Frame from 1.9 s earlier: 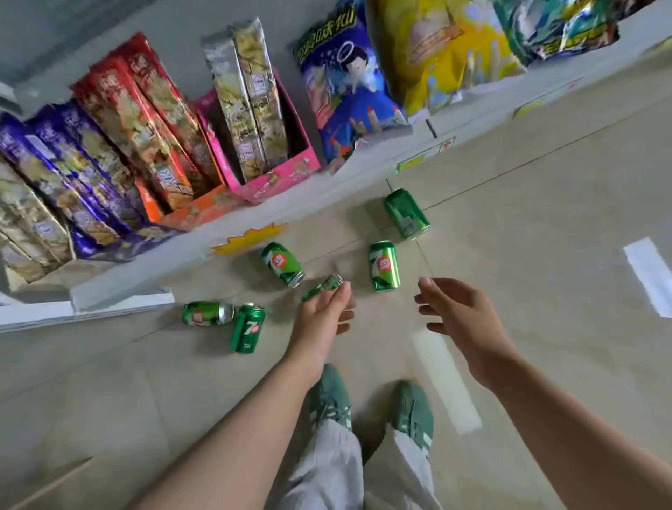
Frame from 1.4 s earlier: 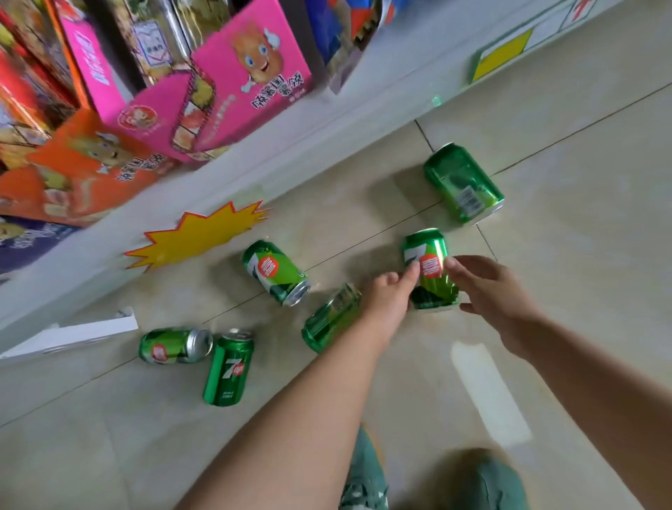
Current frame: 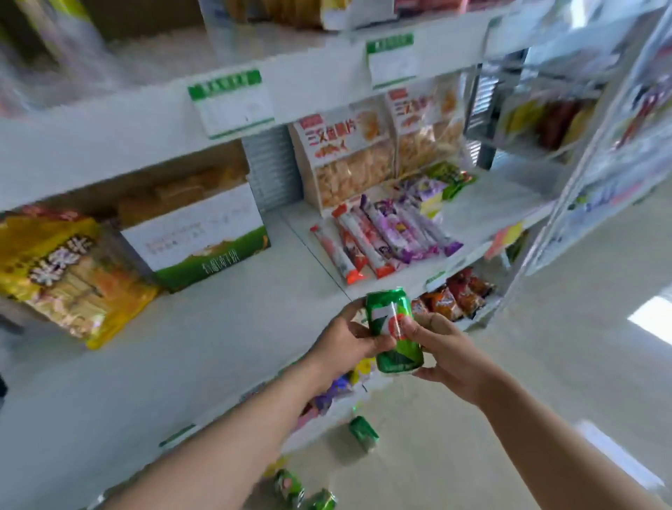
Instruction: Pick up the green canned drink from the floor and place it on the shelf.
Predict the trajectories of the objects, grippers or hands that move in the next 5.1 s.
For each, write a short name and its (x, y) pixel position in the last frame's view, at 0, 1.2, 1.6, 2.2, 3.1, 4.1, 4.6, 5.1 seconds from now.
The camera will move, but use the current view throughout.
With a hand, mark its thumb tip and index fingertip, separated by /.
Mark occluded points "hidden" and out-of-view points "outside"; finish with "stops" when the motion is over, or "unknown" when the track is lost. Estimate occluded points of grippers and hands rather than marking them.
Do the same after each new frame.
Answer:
green 7Up can: (394, 330) outside outside outside outside outside stops
left hand: (391, 349)/(381, 310) outside outside outside outside outside outside (385, 296)/(393, 300)
right hand: (399, 320)/(391, 328) outside outside outside outside outside outside (468, 289)/(450, 301)

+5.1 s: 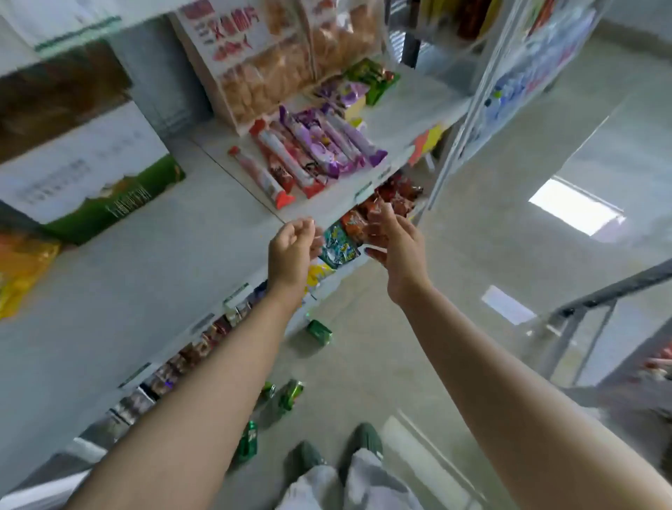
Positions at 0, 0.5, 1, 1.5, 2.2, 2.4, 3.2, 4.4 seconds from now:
green 7Up can: (319, 332) (319, 332) (319, 332) (316, 339) (324, 310) (327, 293) hidden hidden
left hand: (310, 224)/(318, 227) (299, 343)/(304, 346) (310, 346)/(313, 350) (316, 328)/(311, 332) (324, 310)/(313, 315) (325, 284)/(313, 292) unknown
right hand: (382, 207)/(367, 221) (346, 331)/(341, 341) (333, 333)/(332, 339) (326, 334)/(324, 341) (339, 308)/(333, 321) (347, 283)/(336, 307) outside outside

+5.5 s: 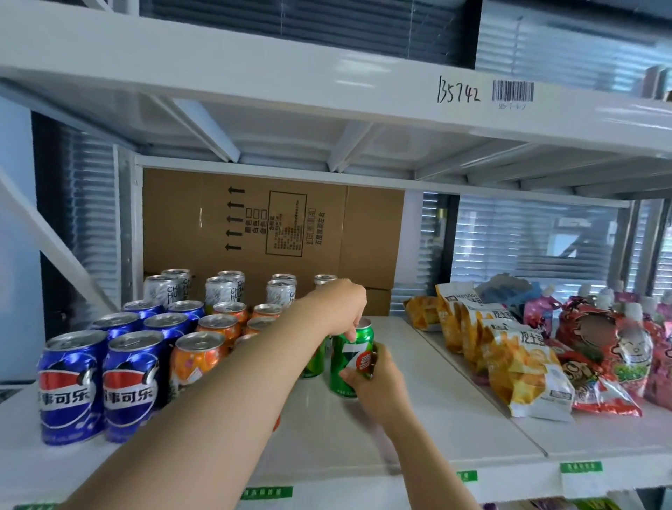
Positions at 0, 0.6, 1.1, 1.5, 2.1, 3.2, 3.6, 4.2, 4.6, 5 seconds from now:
green 7Up can: (352, 359) (343, 342) (344, 341) (343, 338) stops
left hand: (355, 335)/(355, 323) (346, 320)/(345, 307) (344, 319)/(344, 306) (343, 303)/(334, 308) (415, 342)/(404, 331) outside outside outside outside outside
right hand: (341, 370)/(358, 351) (340, 360)/(350, 336) (340, 363)/(344, 341) (353, 338)/(363, 337) (495, 364)/(477, 370) outside outside outside outside outside

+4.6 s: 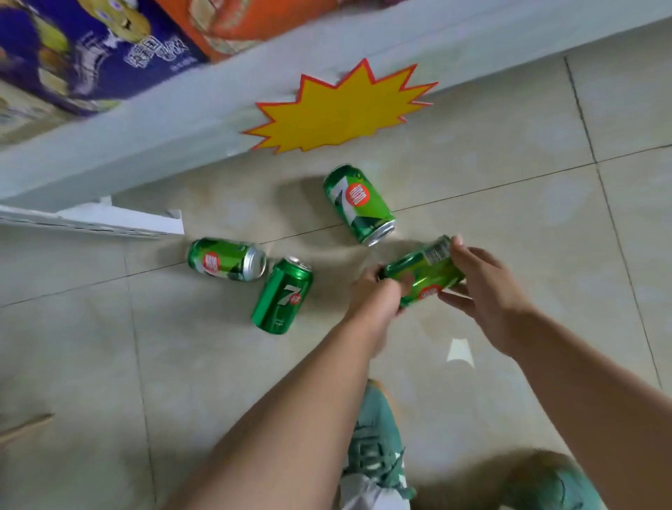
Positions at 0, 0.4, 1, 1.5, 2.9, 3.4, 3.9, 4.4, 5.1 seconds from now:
green 7Up can: (422, 272) (502, 272) hidden hidden hidden hidden hidden hidden hidden
left hand: (405, 283)/(399, 271) (479, 294)/(434, 255) unknown
right hand: (448, 236)/(437, 251) (593, 183)/(563, 243) unknown

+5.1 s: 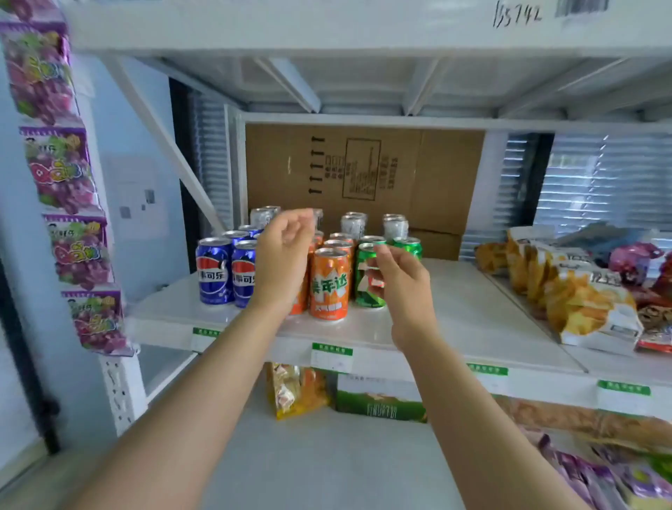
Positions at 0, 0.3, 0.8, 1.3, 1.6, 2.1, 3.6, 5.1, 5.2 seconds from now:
green 7Up can: hidden hidden outside outside outside outside (74, 421) (429, 315) (427, 315)
left hand: (314, 218)/(317, 212) (242, 320)/(247, 312) outside outside outside outside (15, 426)/(42, 405) (449, 269)/(437, 287) (447, 269)/(416, 285)
right hand: (380, 246)/(369, 252) (295, 318)/(284, 327) outside outside outside outside (86, 363)/(95, 382) (405, 306)/(429, 292) (401, 305)/(424, 292)

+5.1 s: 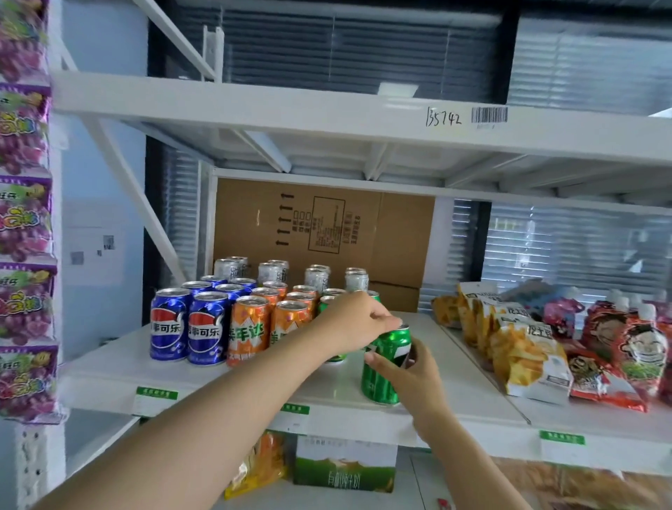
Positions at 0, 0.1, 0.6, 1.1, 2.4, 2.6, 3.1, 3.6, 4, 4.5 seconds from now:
green 7Up can: (385, 364) (384, 364) (378, 359) (372, 341) (363, 335) (363, 335) hidden hidden hidden hidden
left hand: (402, 318)/(393, 336) (401, 319)/(372, 334) (382, 332)/(391, 319) (366, 314)/(381, 306) (336, 280)/(334, 264) (253, 283)/(256, 271) (41, 422)/(63, 407) outside outside outside
right hand: (364, 354)/(387, 341) (359, 354)/(382, 341) (371, 376)/(378, 352) (362, 352)/(374, 334) (374, 295)/(371, 295) (304, 286)/(297, 293) (104, 404)/(88, 413) outside outside outside

